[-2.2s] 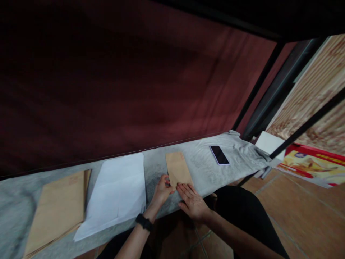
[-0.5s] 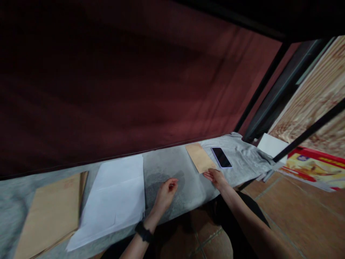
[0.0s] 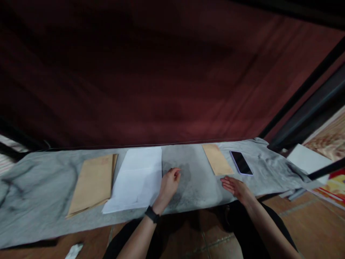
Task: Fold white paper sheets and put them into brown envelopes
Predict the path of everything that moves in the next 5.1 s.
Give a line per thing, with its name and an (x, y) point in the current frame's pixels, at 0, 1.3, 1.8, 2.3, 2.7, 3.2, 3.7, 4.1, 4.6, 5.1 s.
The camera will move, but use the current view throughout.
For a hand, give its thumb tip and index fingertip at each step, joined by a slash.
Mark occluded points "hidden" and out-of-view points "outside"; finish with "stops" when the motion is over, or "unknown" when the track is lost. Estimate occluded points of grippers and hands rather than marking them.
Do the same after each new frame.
white paper sheet: (137, 176) (158, 178) (187, 176) stops
left hand: (178, 174)/(181, 171) (135, 162)/(135, 159) (178, 174)/(179, 167) (184, 178)/(186, 168) (177, 170)/(173, 162) (177, 163)/(175, 155) (186, 173)/(186, 163) (184, 184)/(181, 172) (189, 191)/(191, 179) (173, 172)/(169, 167)
right hand: (228, 179)/(226, 179) (180, 177)/(182, 180) (209, 180)/(209, 179) (185, 171)/(182, 166) (194, 167)/(197, 159) (180, 155)/(180, 149) (193, 177)/(192, 167) (204, 191)/(204, 179) (205, 193)/(204, 179) (202, 174)/(199, 166)

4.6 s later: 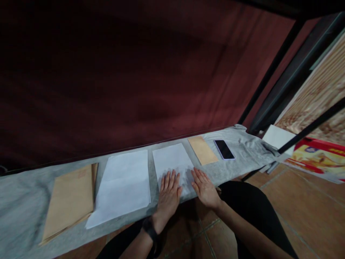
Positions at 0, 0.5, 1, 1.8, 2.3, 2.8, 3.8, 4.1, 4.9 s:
white paper sheet: (174, 170) (175, 171) (172, 170) (178, 164) (179, 175) (180, 173) (176, 163) stops
left hand: (178, 187)/(178, 174) (161, 171)/(156, 166) (159, 160)/(157, 160) (158, 178)/(165, 173) (163, 193)/(171, 181) (168, 191)/(167, 189) (160, 169)/(161, 173) (159, 168)/(160, 170) (159, 166)/(159, 166)
right hand: (192, 185)/(191, 172) (189, 167)/(186, 160) (184, 155)/(187, 156) (197, 161)/(196, 159) (198, 189)/(193, 176) (202, 184)/(196, 183) (194, 164)/(194, 160) (194, 164)/(195, 160) (192, 159)/(192, 156)

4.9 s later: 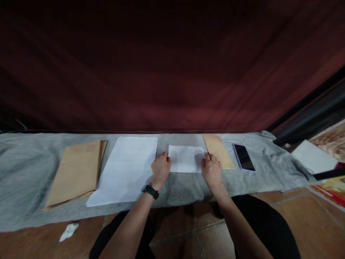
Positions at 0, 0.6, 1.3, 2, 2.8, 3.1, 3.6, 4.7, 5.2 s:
left hand: (167, 158)/(167, 158) (167, 158)/(166, 157) (192, 169)/(189, 156) (185, 170)/(186, 160) (182, 168)/(182, 158) (179, 165)/(177, 154) (187, 158)/(186, 150) (177, 155)/(175, 148) (175, 155)/(174, 148)
right hand: (205, 160)/(205, 156) (191, 163)/(191, 154) (190, 169)/(185, 158) (196, 172)/(198, 161) (185, 161)/(184, 153) (191, 156)/(192, 149) (191, 156)/(193, 148) stops

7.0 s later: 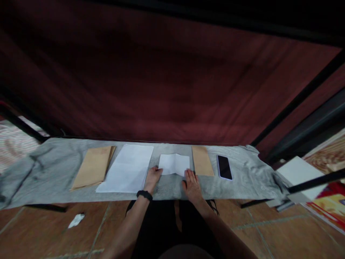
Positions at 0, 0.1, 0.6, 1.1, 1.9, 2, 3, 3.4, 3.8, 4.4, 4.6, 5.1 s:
white paper sheet: (175, 165) (175, 165) (172, 170) (172, 170) (172, 169) (173, 169) (172, 172) stops
right hand: (185, 182)/(186, 171) (183, 182)/(183, 170) (175, 178)/(175, 171) (176, 172)/(176, 164) (176, 182)/(178, 170) (172, 188)/(174, 173) (183, 184)/(179, 186) (176, 177)/(176, 168) (174, 176)/(175, 167) (184, 180)/(187, 170) (180, 176)/(180, 167) (177, 171)/(177, 163)

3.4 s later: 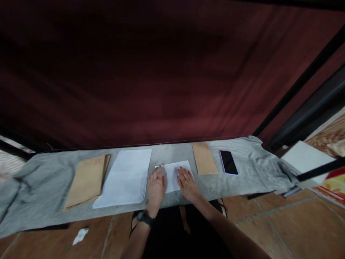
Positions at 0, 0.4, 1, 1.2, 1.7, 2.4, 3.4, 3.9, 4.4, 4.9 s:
left hand: (164, 177)/(162, 167) (172, 179)/(169, 170) (173, 178)/(170, 168) (175, 179)/(171, 169) (172, 178)/(170, 169) (175, 177)/(172, 168) (173, 198)/(172, 184) (167, 200)/(162, 187) (172, 195)/(169, 183) (173, 178)/(172, 169)
right hand: (179, 180)/(177, 170) (176, 179)/(176, 169) (188, 181)/(189, 170) (182, 178)/(181, 168) (179, 173)/(178, 164) (180, 173)/(179, 164) (181, 198)/(178, 185) (193, 196)/(192, 182) (183, 192)/(182, 180) (175, 175)/(173, 168)

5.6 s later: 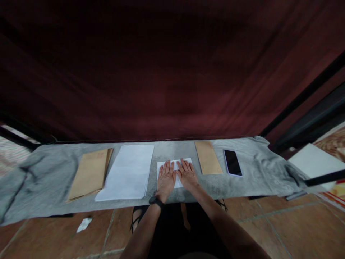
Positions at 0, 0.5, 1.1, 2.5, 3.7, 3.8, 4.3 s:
left hand: (174, 172)/(173, 163) (171, 180)/(166, 169) (170, 185)/(165, 174) (180, 187)/(177, 175) (175, 179)/(173, 169) (173, 180)/(170, 170) (166, 189)/(162, 178)
right hand: (178, 172)/(178, 163) (187, 182)/(189, 171) (194, 192)/(195, 179) (193, 197)/(193, 183) (180, 175)/(178, 167) (181, 176)/(181, 166) (195, 186)/(196, 176)

